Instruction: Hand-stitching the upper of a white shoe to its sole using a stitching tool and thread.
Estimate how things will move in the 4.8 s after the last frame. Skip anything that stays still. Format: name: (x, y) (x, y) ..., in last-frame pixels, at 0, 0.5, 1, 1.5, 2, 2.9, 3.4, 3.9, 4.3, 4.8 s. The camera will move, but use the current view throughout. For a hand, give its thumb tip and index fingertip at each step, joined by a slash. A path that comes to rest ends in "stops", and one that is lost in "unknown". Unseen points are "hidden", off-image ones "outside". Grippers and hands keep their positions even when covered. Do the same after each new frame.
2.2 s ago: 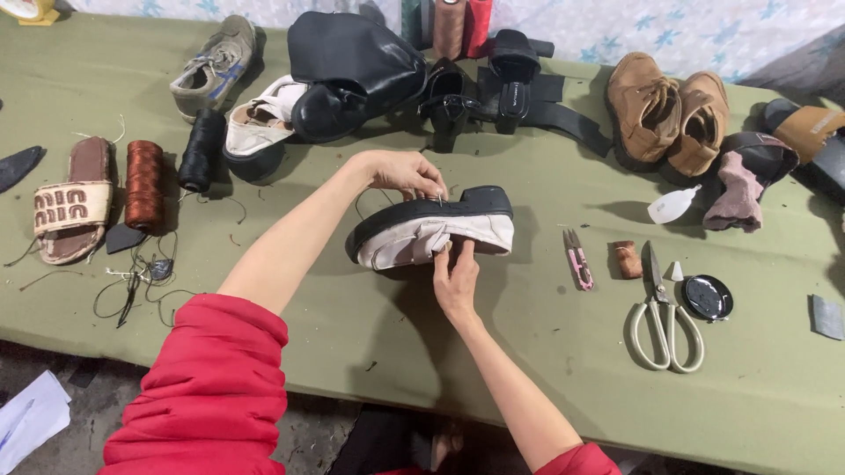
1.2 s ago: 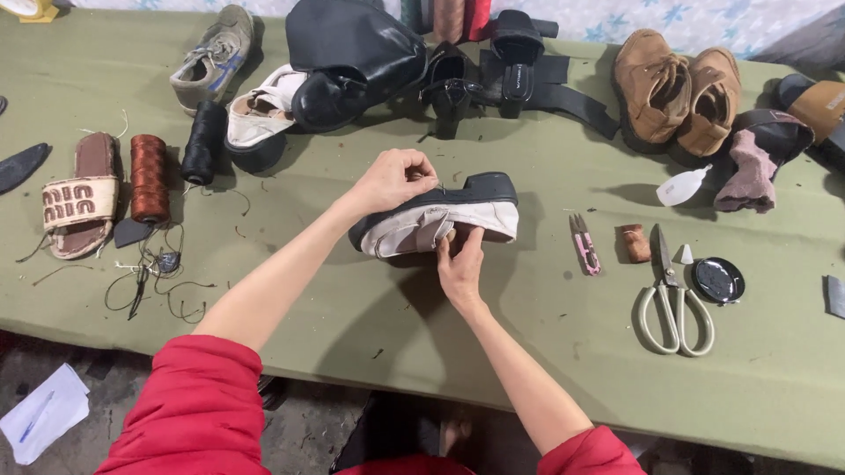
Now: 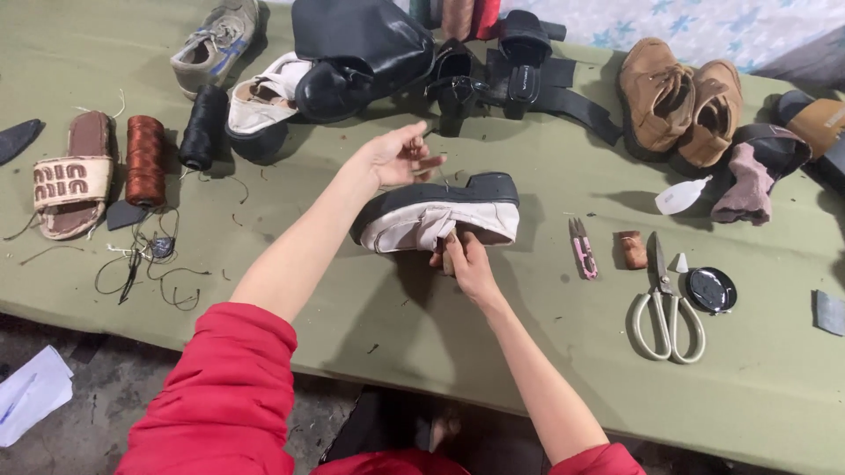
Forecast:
wooden-handled stitching awl: (450, 251) (448, 253) (448, 254) (448, 252) (450, 251) (448, 251) (447, 252) (446, 254) (449, 246) (448, 232)
dark stitching thread: (434, 173) (440, 176) (442, 178) (441, 181) (443, 175) (439, 168) (446, 189) (446, 189) hidden hidden
left hand: (427, 123)/(419, 141) (437, 160)/(433, 161) (434, 177)/(439, 168) (433, 178)/(425, 175) (439, 165)/(434, 166) (425, 139)/(424, 145) (434, 210)/(445, 183) (428, 239)/(441, 190) (426, 219)/(443, 182) (426, 204)/(439, 179)
right hand: (450, 235)/(444, 248) (452, 235)/(448, 247) (448, 234)/(446, 252) (447, 235)/(444, 253) (449, 237)/(445, 251) (446, 239)/(443, 246) (445, 237)/(441, 247) (447, 239)/(448, 250) (448, 238)/(458, 246) (444, 234)/(459, 236)

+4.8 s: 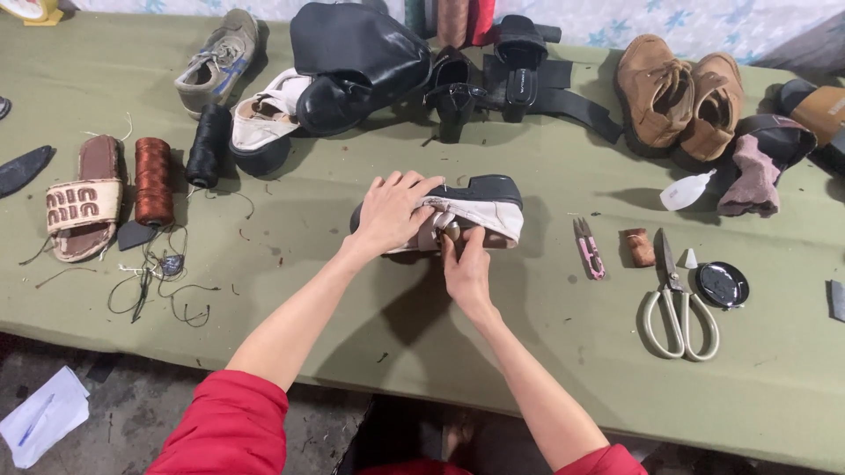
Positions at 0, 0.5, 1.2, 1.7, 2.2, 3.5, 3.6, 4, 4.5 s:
dark stitching thread: hidden hidden (443, 184) (443, 182) (442, 182) (441, 185) (439, 176) (439, 173) (436, 164)
left hand: (429, 209)/(441, 184) (428, 208)/(440, 183) (439, 184)/(440, 177) (439, 181)/(439, 181) (435, 181)/(433, 183) (437, 179)/(434, 184) (436, 173)/(434, 177) (438, 166)/(441, 167) (421, 126)/(421, 122)
right hand: (448, 239)/(464, 240) (454, 237)/(456, 245) (446, 227)/(445, 243) (457, 223)/(441, 243) (444, 232)/(446, 245) (437, 242)/(447, 276) (435, 236)/(447, 264) (445, 233)/(441, 264) (448, 235)/(442, 266)

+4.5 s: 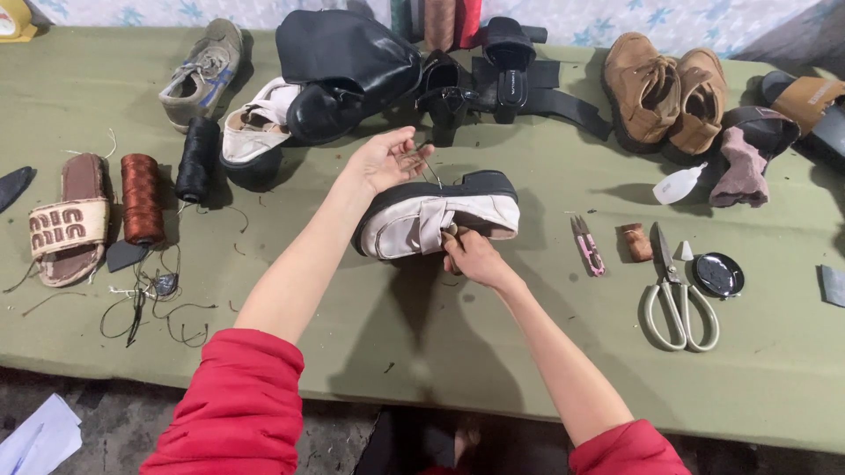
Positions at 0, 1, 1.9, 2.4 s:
left hand: (413, 131)/(413, 128) (435, 227)/(429, 186) (427, 226)/(423, 179) (428, 213)/(424, 180)
right hand: (447, 240)/(443, 272) (437, 238)/(444, 268) (435, 235)/(443, 252) (439, 241)/(447, 254)

